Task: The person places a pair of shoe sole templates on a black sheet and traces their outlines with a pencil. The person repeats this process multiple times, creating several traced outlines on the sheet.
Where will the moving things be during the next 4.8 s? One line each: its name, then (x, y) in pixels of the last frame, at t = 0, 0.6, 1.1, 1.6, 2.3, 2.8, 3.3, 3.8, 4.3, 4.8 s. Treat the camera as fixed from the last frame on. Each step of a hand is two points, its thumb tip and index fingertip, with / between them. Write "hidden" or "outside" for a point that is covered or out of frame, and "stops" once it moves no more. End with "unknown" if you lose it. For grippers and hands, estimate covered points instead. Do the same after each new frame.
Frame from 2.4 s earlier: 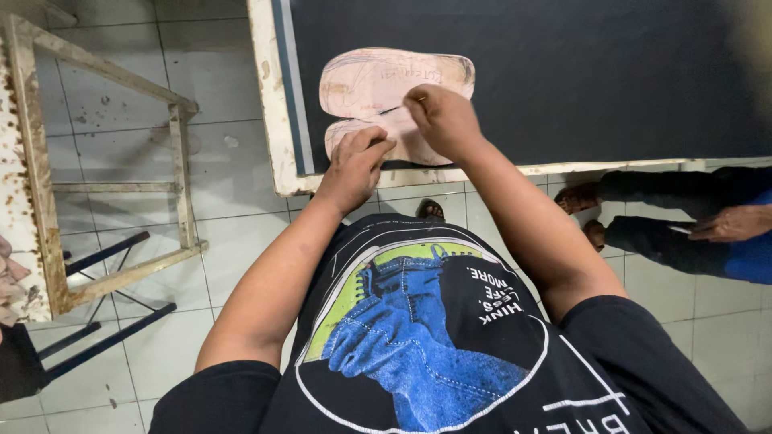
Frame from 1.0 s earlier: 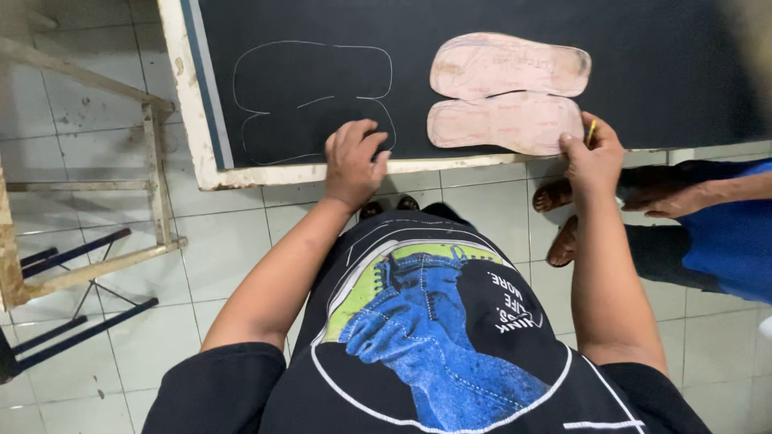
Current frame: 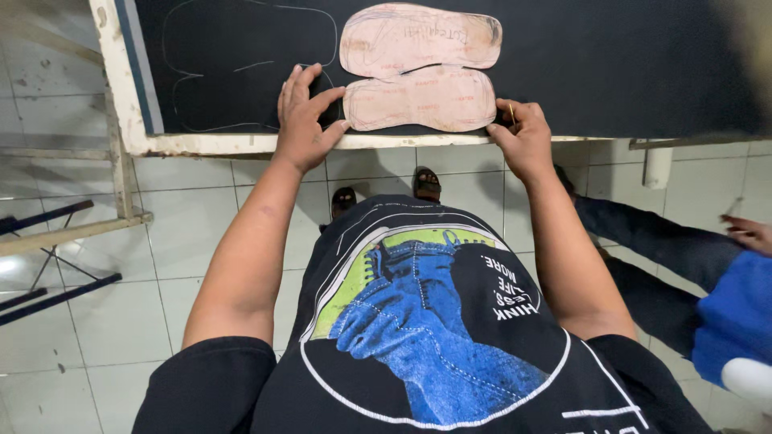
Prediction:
pink paired shoe sole template: (420, 70) (421, 81) (416, 84) (414, 92) (414, 97) (415, 103) (421, 117) (421, 128) (427, 123) (429, 129)
small yellow pencil: (513, 115) (507, 124) (502, 123) (496, 131) (494, 135) (481, 131) hidden hidden hidden hidden
left hand: (347, 126)/(341, 95) (346, 134)/(344, 105) (350, 137)/(345, 108) (348, 144)/(344, 116) (350, 147)/(345, 121) (395, 148)/(395, 143) (413, 166)/(412, 148) (410, 166)/(407, 153) (405, 171)/(411, 160) (413, 174)/(423, 159)
right hand: (491, 128)/(499, 104) (485, 133)/(494, 113) (480, 134)/(487, 114) (476, 140)/(483, 121) (474, 145)/(481, 126) (469, 136)/(478, 127) (356, 142)/(360, 139) (358, 136)/(364, 133) (362, 119)/(365, 116) (414, 75)/(417, 72)

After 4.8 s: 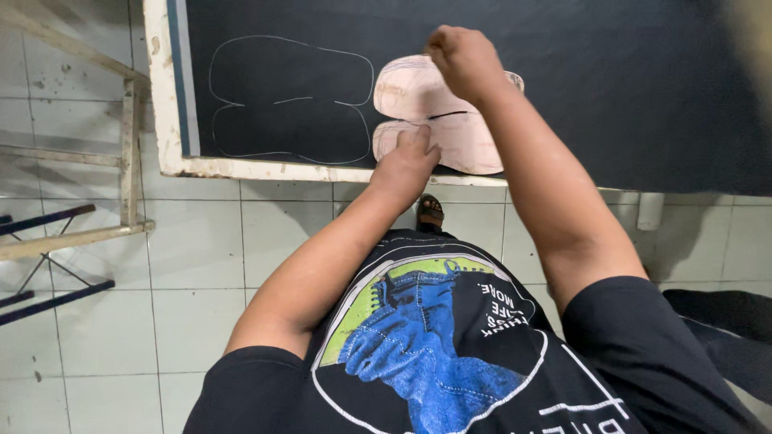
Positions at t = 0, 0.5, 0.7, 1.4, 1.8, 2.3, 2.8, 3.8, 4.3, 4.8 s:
pink paired shoe sole template: (444, 113) (461, 119) (461, 119) (463, 120) (463, 117) (471, 104) (470, 104) (470, 100) (491, 112) (669, 134)
small yellow pencil: hidden (550, 86) (542, 110) (534, 172) hidden hidden hidden (529, 94) (647, 139) (742, 175)
left hand: (423, 166)/(436, 150) (433, 171)/(450, 151) (433, 172)/(450, 153) (433, 167)/(452, 155) (451, 138)/(443, 146) (451, 89)/(448, 129) (443, 113)/(443, 135) (429, 155)/(446, 138) (459, 169)/(466, 147) (578, 192)/(577, 173)
right hand: (429, 47)/(433, 45) (549, 86)/(550, 83) (538, 111)/(543, 108) (533, 176)/(535, 174) (480, 174)/(481, 170) (412, 161)/(414, 154) (449, 141)/(450, 137) (532, 98)/(527, 103) (542, 159)/(541, 160) (719, 181)/(726, 166)

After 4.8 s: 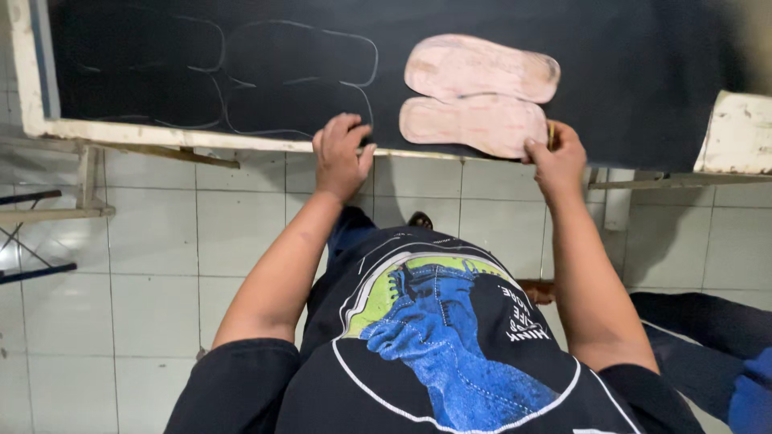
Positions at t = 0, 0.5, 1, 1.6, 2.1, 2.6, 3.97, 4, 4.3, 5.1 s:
pink paired shoe sole template: (479, 95) (430, 82) (430, 82) (432, 83) (434, 78) (433, 75) (422, 73) (422, 75) (431, 78) (437, 84)
small yellow pencil: (551, 135) (508, 122) (513, 124) (516, 124) (520, 119) (519, 118) hidden hidden hidden hidden
left hand: (374, 151)/(368, 130) (359, 130)/(356, 101) (360, 130)/(357, 101) (361, 129)/(351, 102) (363, 126)/(359, 103) (361, 123)/(359, 101) (408, 150)/(413, 114) (408, 153)/(413, 114) (403, 159)/(413, 139) (423, 134)/(422, 121)
right hand: (529, 142)/(540, 127) (490, 127)/(501, 109) (494, 130)/(499, 119) (495, 130)/(501, 120) (498, 127)/(504, 116) (498, 124)/(502, 111) (453, 82)/(455, 80) (443, 76)/(444, 76) (360, 90)/(360, 89) (390, 81)/(396, 83)

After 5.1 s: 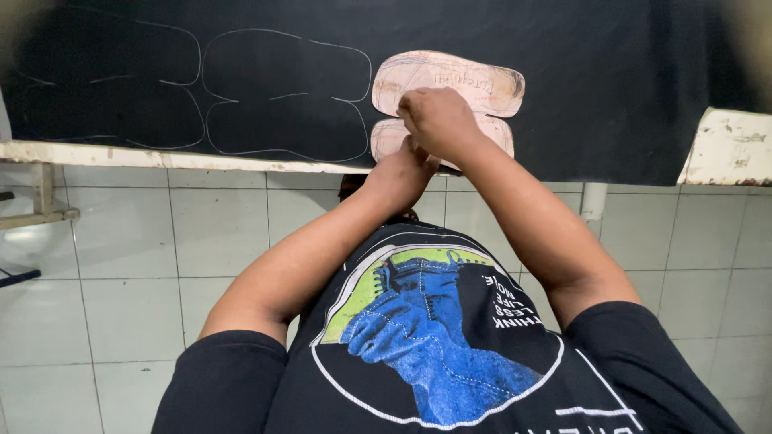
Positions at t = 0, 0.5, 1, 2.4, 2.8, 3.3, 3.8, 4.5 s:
small yellow pencil: hidden (375, 88) hidden (518, 169) (459, 167) (385, 156) (475, 112) (511, 100)
left hand: (433, 165)/(430, 148) (424, 166)/(437, 155) (426, 173)/(439, 163) (438, 167)/(441, 160) (444, 131)/(435, 128) (434, 101)/(436, 131) (419, 163)/(431, 148) (420, 155)/(431, 144)
right hand: (399, 111)/(405, 112) (374, 89)/(378, 89) (462, 47)/(466, 45) (518, 176)/(520, 171) (458, 176)/(460, 170) (385, 164)/(383, 157) (470, 109)/(466, 110) (504, 100)/(504, 99)

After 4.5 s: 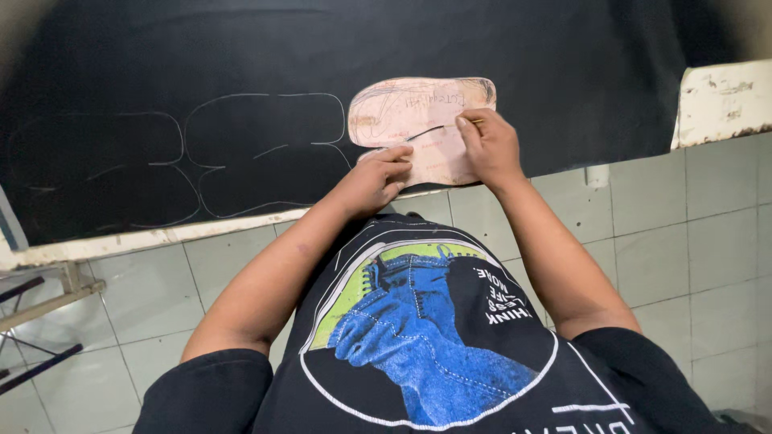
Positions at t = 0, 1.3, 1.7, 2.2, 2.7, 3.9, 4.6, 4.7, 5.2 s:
pink paired shoe sole template: (422, 133) (550, 102) (552, 102) (552, 101) (551, 100) (551, 99) (551, 100) (556, 100) (549, 97)
small yellow pencil: (473, 121) (618, 118) (627, 124) (631, 123) (633, 122) (633, 122) (626, 116) hidden hidden
left hand: (400, 187)/(408, 174) (496, 163)/(487, 134) (497, 161)/(488, 135) (495, 160)/(488, 135) (496, 160)/(485, 133) (495, 161)/(488, 138) (531, 156)/(532, 137) (535, 156)/(537, 137) (526, 163)/(528, 152)
right hand: (466, 123)/(467, 121) (600, 128)/(612, 103) (612, 137)/(616, 118) (612, 138)/(615, 120) (612, 134)/(615, 117) (612, 134)/(616, 117) (612, 130)/(620, 118) (612, 105)/(613, 103) (507, 127)/(503, 124)

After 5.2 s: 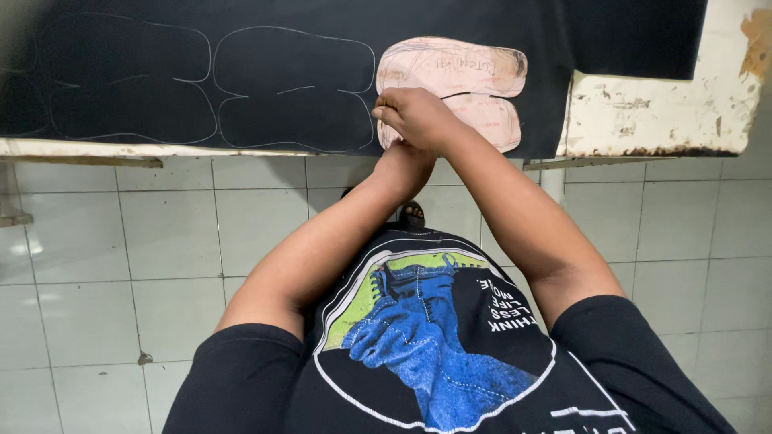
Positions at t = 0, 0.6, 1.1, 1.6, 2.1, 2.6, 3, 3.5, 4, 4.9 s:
pink paired shoe sole template: (450, 96) (458, 95) (464, 90) (464, 91) (462, 91) (460, 92) (463, 90) (472, 88) (481, 81) (483, 78)
small yellow pencil: hidden hidden hidden hidden (537, 37) (528, 88) (539, 105) hidden hidden (464, 89)
left hand: (421, 163)/(427, 153) (428, 158)/(433, 148) (436, 151)/(437, 144) (436, 148)/(444, 128) (427, 156)/(447, 127) (425, 155)/(446, 126) (430, 151)/(448, 124) (450, 135)/(457, 125) (458, 69)/(458, 95) (435, 155)/(450, 116)
right hand: (375, 112)/(377, 110) (387, 98)/(393, 97) (390, 81)/(397, 81) (407, 21)/(412, 20) (534, 34)/(536, 35) (522, 85)/(524, 85) (534, 100)/(535, 101) (512, 147)/(516, 144) (430, 142)/(430, 135) (445, 81)/(445, 80)

